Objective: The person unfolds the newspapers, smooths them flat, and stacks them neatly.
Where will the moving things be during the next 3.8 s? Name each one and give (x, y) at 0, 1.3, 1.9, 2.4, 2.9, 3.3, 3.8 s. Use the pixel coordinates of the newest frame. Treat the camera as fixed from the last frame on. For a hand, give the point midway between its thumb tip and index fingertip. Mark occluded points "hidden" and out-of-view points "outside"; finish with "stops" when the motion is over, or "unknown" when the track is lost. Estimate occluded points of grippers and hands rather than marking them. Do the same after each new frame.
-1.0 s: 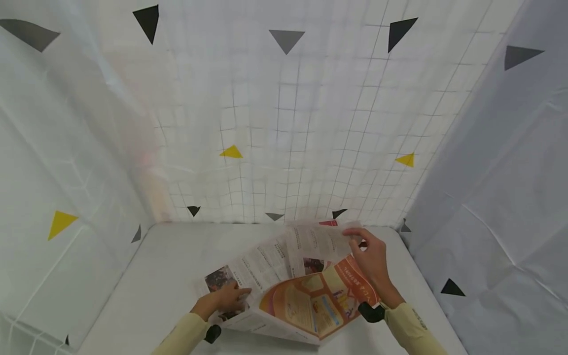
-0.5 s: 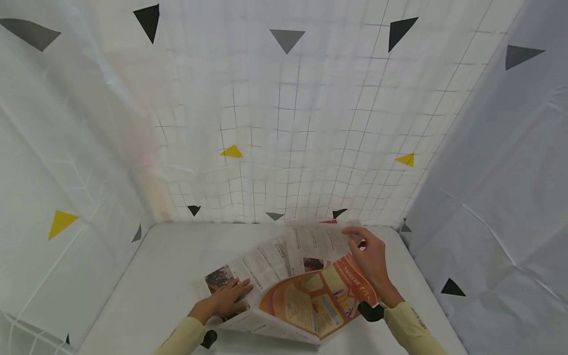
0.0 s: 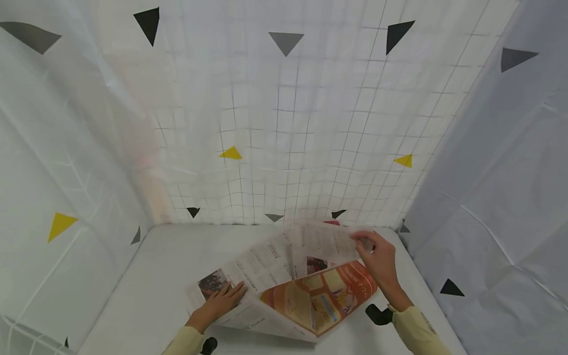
newspaper sheet: (286, 281) (271, 275) (278, 277) stops
right hand: (361, 239) (372, 250) (368, 265) (357, 265) (350, 257) (352, 263) (361, 269)

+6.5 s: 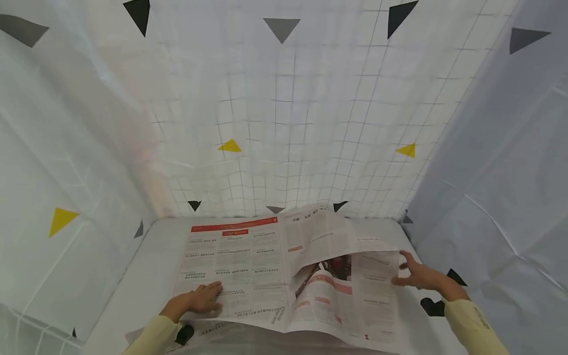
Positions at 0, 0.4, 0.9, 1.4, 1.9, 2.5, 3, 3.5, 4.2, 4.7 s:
left hand: (228, 299) (231, 301) (230, 302) (230, 302) (229, 303) (228, 300) (228, 297) (222, 305) (196, 284) (198, 294)
right hand: (400, 268) (378, 242) (379, 240) (401, 262) unknown

